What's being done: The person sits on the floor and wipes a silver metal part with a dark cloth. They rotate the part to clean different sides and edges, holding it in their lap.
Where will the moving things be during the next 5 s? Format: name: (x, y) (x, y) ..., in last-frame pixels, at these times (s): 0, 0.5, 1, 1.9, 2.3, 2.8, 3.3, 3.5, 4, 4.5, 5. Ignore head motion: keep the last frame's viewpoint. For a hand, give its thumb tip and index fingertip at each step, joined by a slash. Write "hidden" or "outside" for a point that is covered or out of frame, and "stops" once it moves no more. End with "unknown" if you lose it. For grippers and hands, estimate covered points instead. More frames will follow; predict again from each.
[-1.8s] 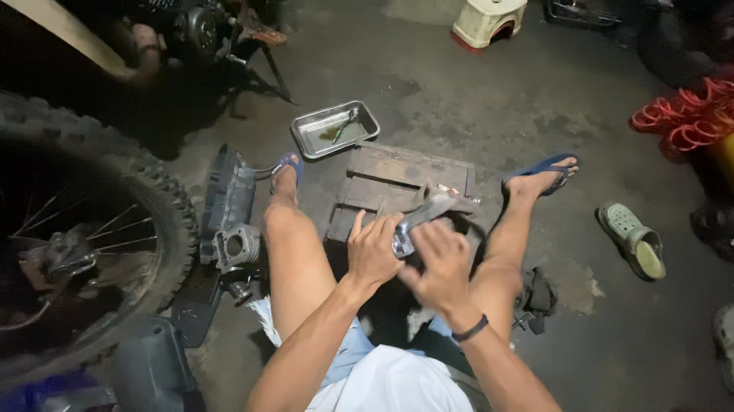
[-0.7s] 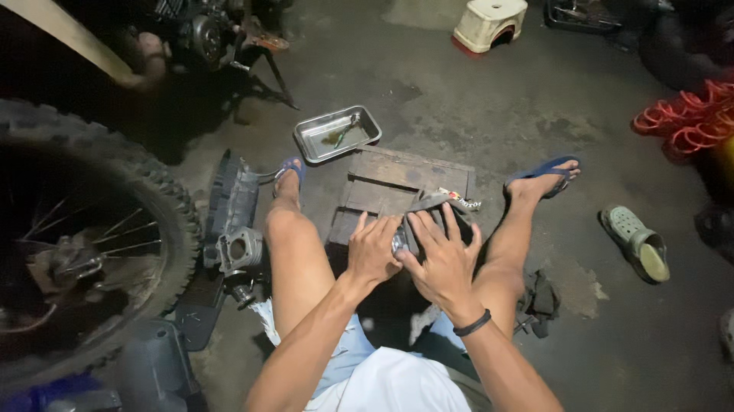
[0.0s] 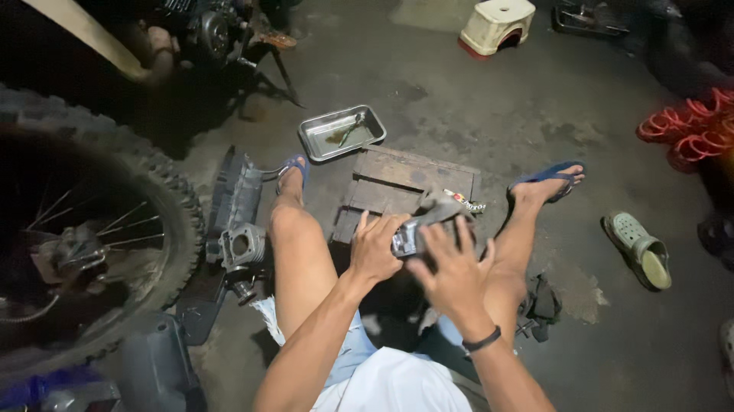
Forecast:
silver metal engine cover: (413, 237) (416, 235) (415, 240) (426, 240) (424, 241) (421, 240) (419, 232) (418, 235) (412, 231) (415, 227) (400, 214)
dark gray cloth: (446, 217) (455, 222) (442, 213) (464, 231) (460, 229) (464, 226) (457, 232) (458, 228) (458, 225) (464, 228) (455, 218)
left hand: (403, 245)/(409, 219) (406, 245)/(407, 219) (430, 252)/(413, 223) (412, 245)/(418, 219) (408, 246)/(417, 223) (408, 246)/(411, 221) (411, 242)/(407, 220) (406, 241)/(407, 218) (397, 239)/(402, 216) (394, 235)/(398, 214) (381, 218)/(385, 201)
right hand: (407, 264)/(421, 229) (412, 243)/(428, 213) (426, 248)/(425, 227) (444, 246)/(453, 221) (433, 261)/(443, 240) (442, 248)/(446, 230) (414, 263)/(415, 246) (445, 245)/(443, 232) (438, 238)/(437, 224) (456, 227)/(446, 212) (435, 253)/(444, 234)

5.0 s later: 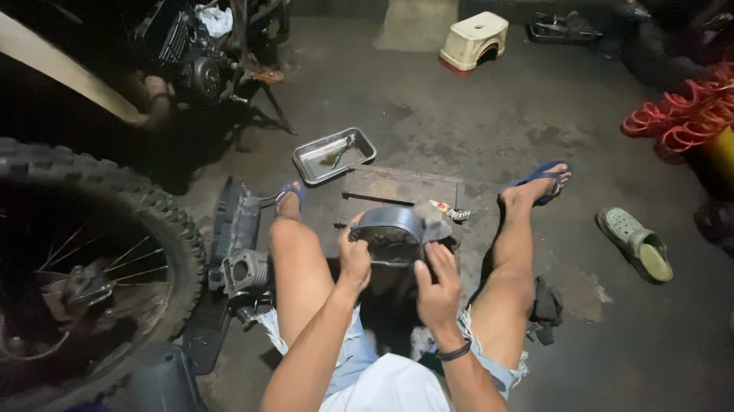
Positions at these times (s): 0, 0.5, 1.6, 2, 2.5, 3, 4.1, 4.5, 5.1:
silver metal engine cover: (388, 228) (394, 246) (392, 234) (394, 236) (409, 234) (395, 232) (394, 230) stops
dark gray cloth: (436, 227) (420, 251) (427, 234) (423, 229) (431, 249) (428, 236) (426, 228) (423, 236) (417, 232)
left hand: (370, 233)/(373, 216) (370, 223)/(385, 227) (377, 245)/(404, 216) (385, 237)/(401, 225) (383, 229)/(405, 227) (395, 231)/(408, 229) (386, 231)/(395, 224) (379, 228)/(388, 223) (376, 227)/(384, 222)
right hand: (420, 262)/(428, 244) (394, 282)/(394, 273) (400, 252)/(398, 227) (403, 247)/(405, 220) (408, 284)/(408, 259) (407, 254)/(406, 228) (400, 239)/(403, 211) (384, 260)/(395, 229) (382, 250)/(397, 221)

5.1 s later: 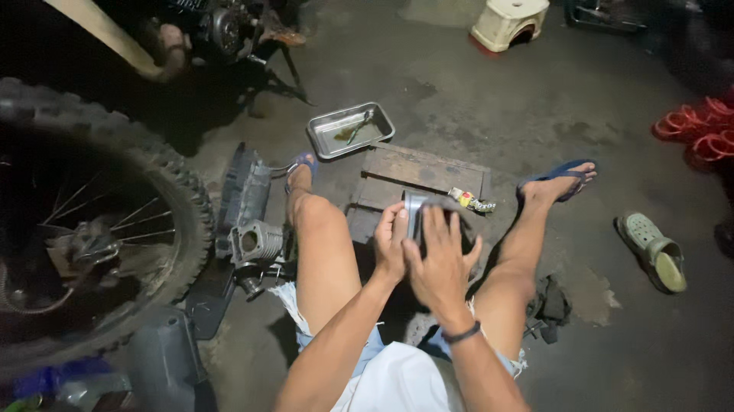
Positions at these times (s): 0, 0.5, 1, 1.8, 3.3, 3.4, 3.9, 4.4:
dark gray cloth: (445, 222) (446, 234) (453, 239) (440, 213) (457, 234) (456, 223) stops
left hand: (401, 212)/(409, 207) (393, 208)/(401, 204) (397, 211)/(405, 207) (409, 210)/(415, 206) stops
right hand: (407, 238)/(424, 209) (403, 255)/(421, 227) (410, 267)/(425, 238) (396, 221)/(418, 197) (398, 277)/(417, 235) (405, 253)/(427, 213) (408, 222)/(430, 195) (402, 228)/(429, 197)

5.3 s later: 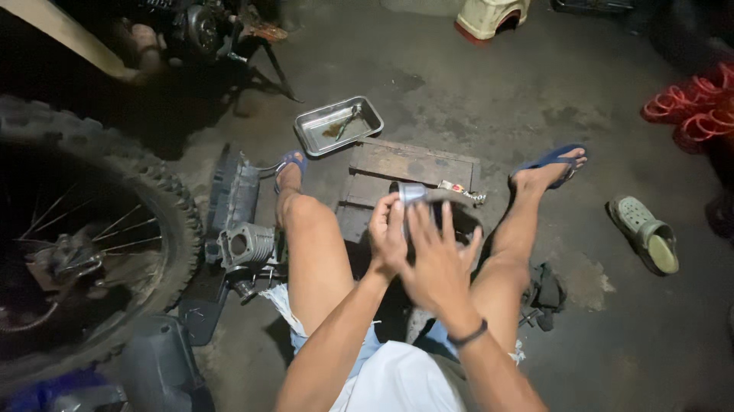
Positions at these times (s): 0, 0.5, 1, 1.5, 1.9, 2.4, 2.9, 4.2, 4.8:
silver metal engine cover: (411, 205) (414, 214) (397, 235) (412, 222) (412, 218) (411, 216) (417, 216) stops
dark gray cloth: (448, 217) (447, 224) (436, 231) (449, 240) (456, 220) (459, 221) (455, 224) (463, 249) (458, 239)
left hand: (397, 203)/(406, 196) (397, 217)/(403, 210) (390, 219)/(397, 226) (398, 215)/(409, 227) (405, 216)/(417, 224) (404, 215)/(415, 219) (407, 213)/(418, 217) stops
right hand: (389, 258)/(408, 210) (395, 251)/(420, 213) (386, 294)/(397, 271) (400, 269)/(423, 233) (399, 229)/(421, 197) (403, 244)/(417, 216) (405, 266)/(421, 235) (416, 252)/(434, 220) (413, 246)/(430, 213)

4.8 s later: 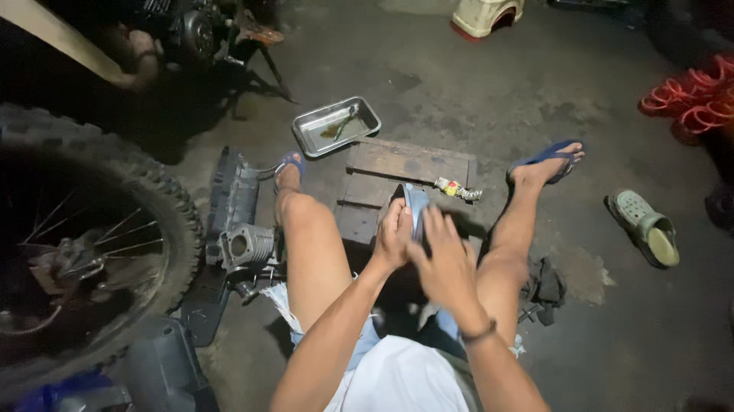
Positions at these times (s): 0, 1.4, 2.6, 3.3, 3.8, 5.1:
silver metal engine cover: (414, 209) (411, 209) (414, 212) (407, 218) (405, 219) (400, 222)
left hand: (405, 207)/(414, 210) (406, 211)/(415, 214) (405, 209)/(415, 213) (381, 205)/(393, 200) (379, 207)/(399, 208) (343, 200)/(394, 195)
right hand: (408, 242)/(424, 210) (409, 231)/(422, 205) (408, 245)/(424, 217) (423, 260)/(444, 232) (408, 267)/(420, 240) (399, 250)/(422, 220)

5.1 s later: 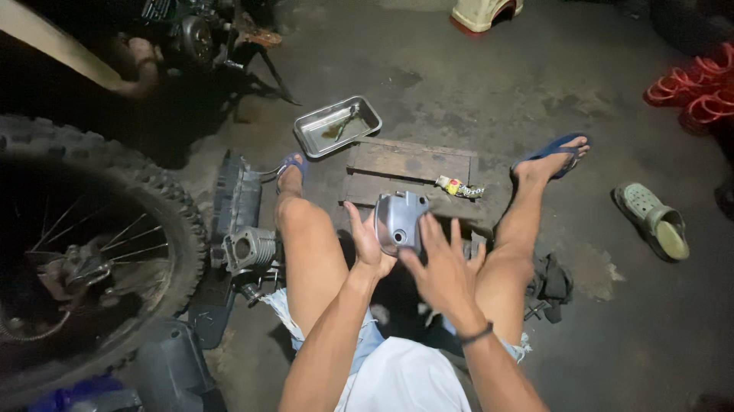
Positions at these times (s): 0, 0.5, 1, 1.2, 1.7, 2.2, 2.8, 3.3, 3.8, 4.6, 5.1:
dark gray cloth: (455, 238) (452, 227) (460, 218) (452, 242) (453, 228) (455, 214) (452, 228) (450, 237) (448, 220) (453, 223) (451, 204)
left hand: (344, 201)/(395, 194) (349, 204)/(403, 199) (358, 205)/(408, 200) (356, 200)/(406, 192) (369, 196)/(403, 187) (377, 200)/(408, 191) (369, 198)/(398, 183) (369, 213)/(400, 200) (381, 207)/(402, 196) (378, 195)/(403, 192) (384, 191)/(408, 180)
right hand: (401, 250)/(424, 219) (409, 233)/(429, 207) (407, 236)/(431, 204) (392, 267)/(421, 228) (395, 253)/(425, 214) (405, 216)/(423, 190) (393, 263)/(416, 222) (390, 266)/(417, 224) (393, 232)/(417, 198) (387, 264)/(416, 211) (401, 243)/(415, 196)

